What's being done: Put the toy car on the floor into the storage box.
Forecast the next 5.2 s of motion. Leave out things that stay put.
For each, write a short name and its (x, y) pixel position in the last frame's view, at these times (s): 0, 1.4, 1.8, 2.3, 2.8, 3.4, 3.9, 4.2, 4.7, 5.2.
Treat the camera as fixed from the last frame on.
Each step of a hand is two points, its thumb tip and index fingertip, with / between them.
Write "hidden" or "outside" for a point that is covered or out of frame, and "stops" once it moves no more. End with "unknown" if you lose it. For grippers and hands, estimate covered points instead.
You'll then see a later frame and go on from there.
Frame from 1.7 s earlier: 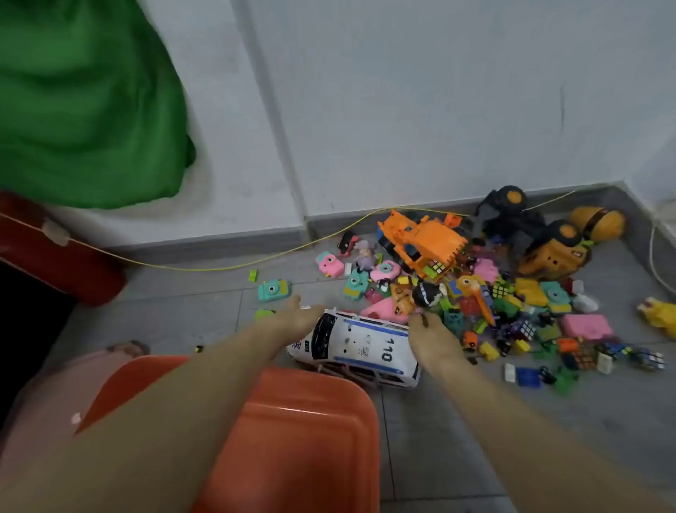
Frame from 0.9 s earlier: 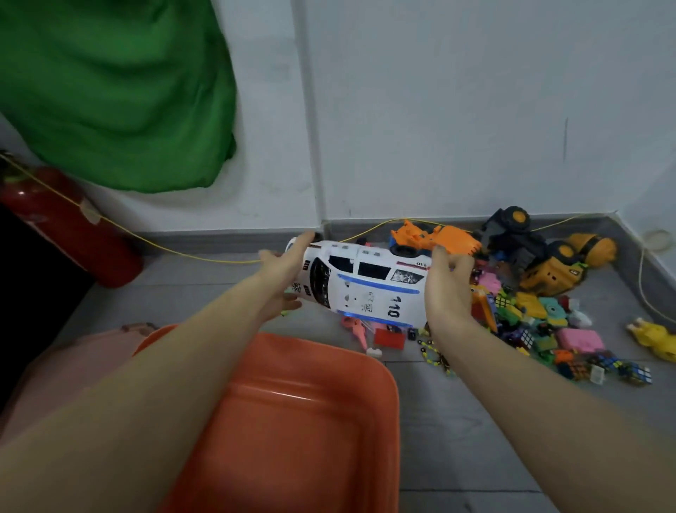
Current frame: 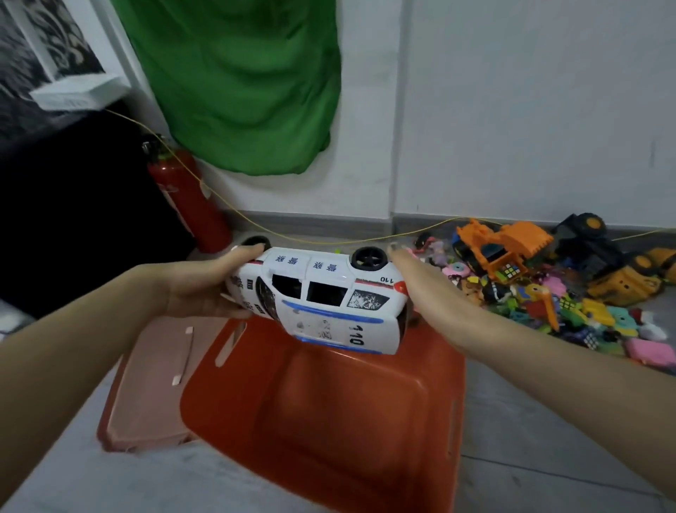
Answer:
white toy police car: (320, 298) (359, 384) stops
yellow and black toy truck: (604, 259) (604, 259) (604, 259) (604, 259) (589, 244) (508, 164) (325, 375) (322, 423) (315, 433) (321, 431)
left hand: (272, 255)/(275, 280) (444, 255)/(438, 260) (570, 298)/(549, 275) (572, 263)/(546, 220) (575, 218)/(557, 208) (476, 69)/(453, 90) (284, 292)/(270, 298) (275, 352)/(260, 357) (261, 368)/(245, 370) (267, 405)/(257, 419)
right hand: (392, 243)/(374, 278) (488, 252)/(480, 251) (610, 301)/(619, 280) (612, 269)/(633, 262) (659, 258)/(644, 261) (660, 113)/(600, 142) unknown

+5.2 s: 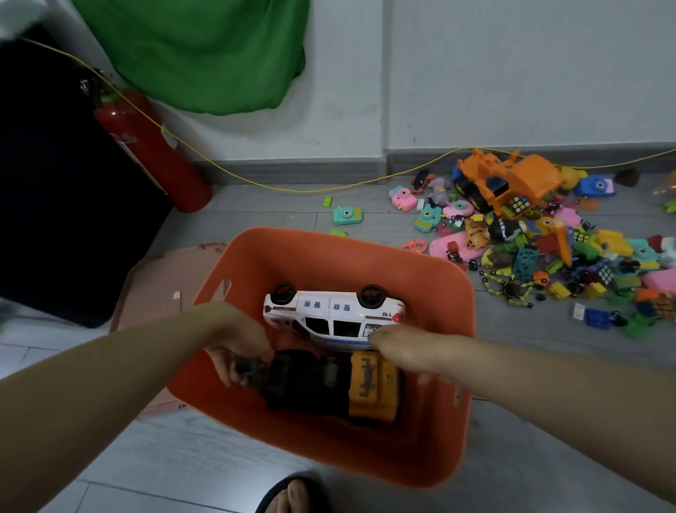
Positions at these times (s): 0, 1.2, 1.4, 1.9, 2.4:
white toy police car: (334, 316) (339, 318) (355, 323) stops
orange toy excavator: (507, 182) (507, 182) (507, 182) (506, 168) (504, 172)
left hand: (261, 367)/(253, 381) (305, 294)/(283, 296) (347, 246)/(327, 261) (448, 215)/(452, 173) (459, 223)/(455, 185)
right hand: (376, 334)/(374, 345) (387, 328)/(382, 310) (413, 201)/(405, 188) (511, 187)/(524, 178) (487, 221)/(483, 198)

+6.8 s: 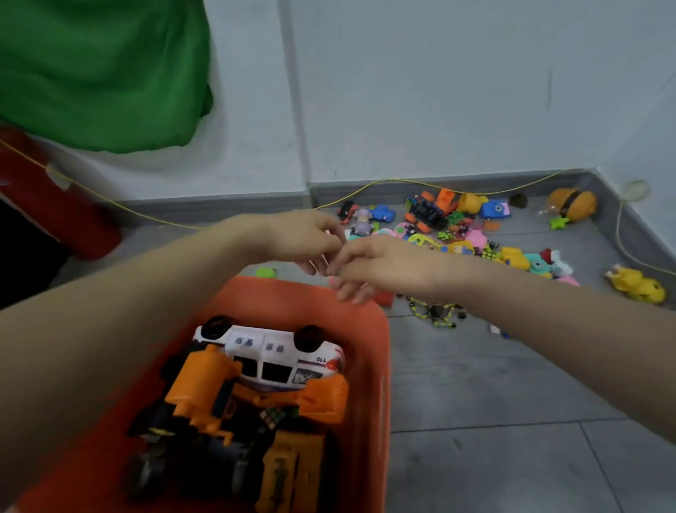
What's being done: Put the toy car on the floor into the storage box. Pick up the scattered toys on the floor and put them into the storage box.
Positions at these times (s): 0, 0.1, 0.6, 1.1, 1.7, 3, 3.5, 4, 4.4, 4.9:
orange toy mixer drum with black stripe: (571, 203) (571, 203) (571, 203) (571, 203) (567, 193) (492, 184) (296, 292) (285, 424) (285, 424) hidden
small green stunt car with orange wheels: (426, 212) (426, 212) (426, 212) (426, 212) (422, 208) (418, 185) (337, 285) (205, 448) hidden hidden
bunch of toys with yellow water game: (444, 250) (444, 250) (444, 250) (444, 250) (444, 250) (444, 250) (444, 250) (444, 250) (444, 250) (441, 272)
left hand: (330, 249)/(343, 255) (353, 246)/(365, 248) (462, 240)/(440, 206) (462, 218)/(450, 193) (471, 238)/(447, 219) (432, 204)/(420, 202) unknown
right hand: (340, 277)/(332, 278) (376, 256)/(367, 252) (480, 251)/(497, 231) (472, 240)/(471, 234) (544, 195)/(573, 179) (474, 197)/(499, 170) (279, 350)/(274, 264) (356, 277)/(347, 265) (473, 300)/(488, 281) (464, 298)/(483, 266)

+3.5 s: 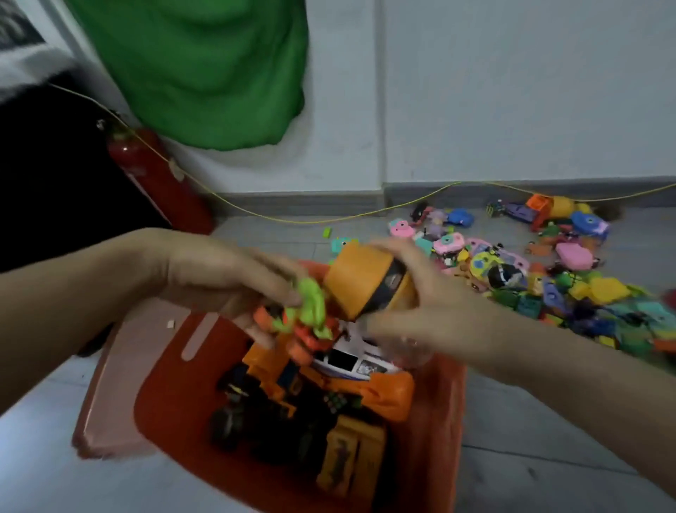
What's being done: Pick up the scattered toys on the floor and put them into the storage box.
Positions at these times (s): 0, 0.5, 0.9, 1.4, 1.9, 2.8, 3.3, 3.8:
orange toy mixer drum with black stripe: (370, 282) (345, 388) stops
small green stunt car with orange wheels: (410, 282) (279, 414) stops
bunch of toys with yellow water game: (507, 275) (507, 275) (507, 275) (520, 284) (510, 287) (493, 288) (490, 292) (490, 296)
right hand: (356, 330)/(356, 250) (433, 273)/(424, 260) (563, 318)/(584, 298) (550, 315)/(578, 281) (542, 323)/(563, 290) (515, 305)/(541, 273) (516, 305)/(544, 287) (518, 308)/(546, 290)

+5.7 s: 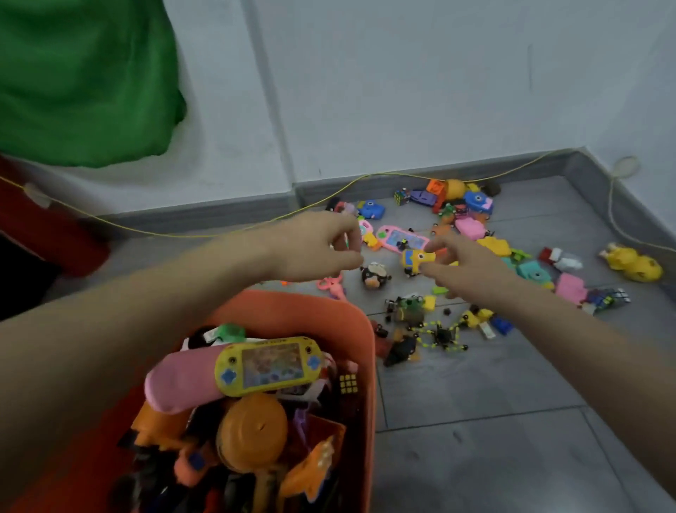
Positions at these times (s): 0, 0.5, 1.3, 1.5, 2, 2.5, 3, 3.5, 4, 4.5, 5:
bunch of toys with yellow-black spider spinner: (440, 335) (440, 335) (433, 337) (432, 338) (440, 339) (446, 345) (429, 345) (418, 335) (398, 315) (400, 318) (412, 284)
handful of small colorful toy blocks: (481, 317) (481, 317) (499, 317) (518, 306) (504, 311) (491, 315) (489, 320) (486, 335) (479, 340) (477, 332) (478, 323)
pink toy camera: (571, 288) (571, 288) (571, 288) (571, 288) (527, 287) (514, 286) (520, 288) stops
left hand: (354, 261)/(350, 257) (427, 369)/(419, 297) (412, 364)/(401, 303) (417, 357)/(405, 305) (423, 352)/(423, 304) (476, 370)/(447, 309) (445, 363)/(433, 322) (443, 354)/(423, 311) (428, 327)/(398, 296) (429, 328)/(402, 297) (451, 297)/(416, 268)
right hand: (420, 265)/(421, 252) (470, 335)/(481, 293) (482, 318)/(491, 308) (510, 295)/(520, 276) (500, 307)/(507, 294) (469, 325)/(477, 289) (476, 315)/(486, 299) (477, 333)/(489, 326) (448, 352)/(462, 322) (465, 344)/(475, 336) (468, 336)/(478, 330)

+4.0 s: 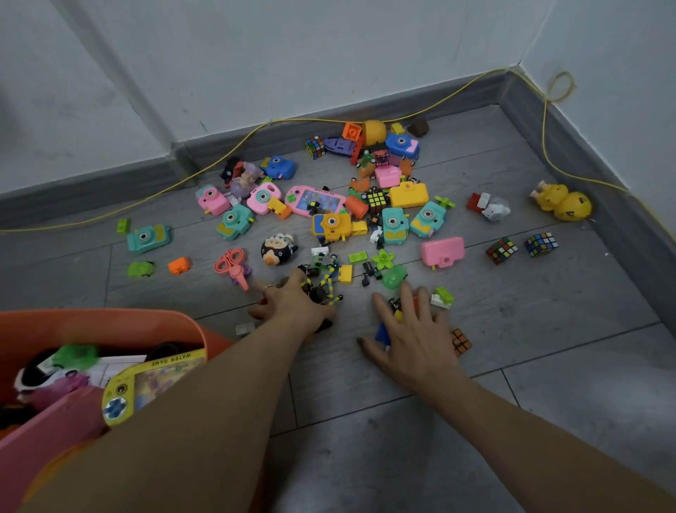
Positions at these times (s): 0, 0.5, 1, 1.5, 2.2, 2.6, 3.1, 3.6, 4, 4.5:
bunch of toys with yellow-black spider spinner: (318, 292) (321, 294) (329, 256) (326, 251) (284, 191) (27, 242) (121, 389) stops
handful of small colorful toy blocks: (399, 312) (398, 304) (400, 292) (401, 298) (381, 258) (59, 289) (119, 490) hidden hidden hidden
blue and yellow toy blocks: hidden hidden hidden hidden (356, 315) (356, 315) (356, 315) (355, 312) (354, 310) (395, 334)
left hand: (338, 308)/(306, 274) (339, 309)/(311, 275) (356, 273)/(321, 240) (358, 267)/(319, 240) (306, 213)/(270, 182) outside (28, 403)/(74, 331) (393, 371)/(378, 296) (382, 357)/(374, 298) (399, 359)/(401, 316)
right hand: (363, 333)/(381, 295) (382, 321)/(394, 310) (388, 310)/(398, 301) (386, 315)/(395, 307) (363, 255)/(372, 255) (3, 299)/(2, 316) (254, 258)/(230, 250) (432, 361)/(445, 316) (430, 371)/(440, 339) (425, 377)/(430, 342)

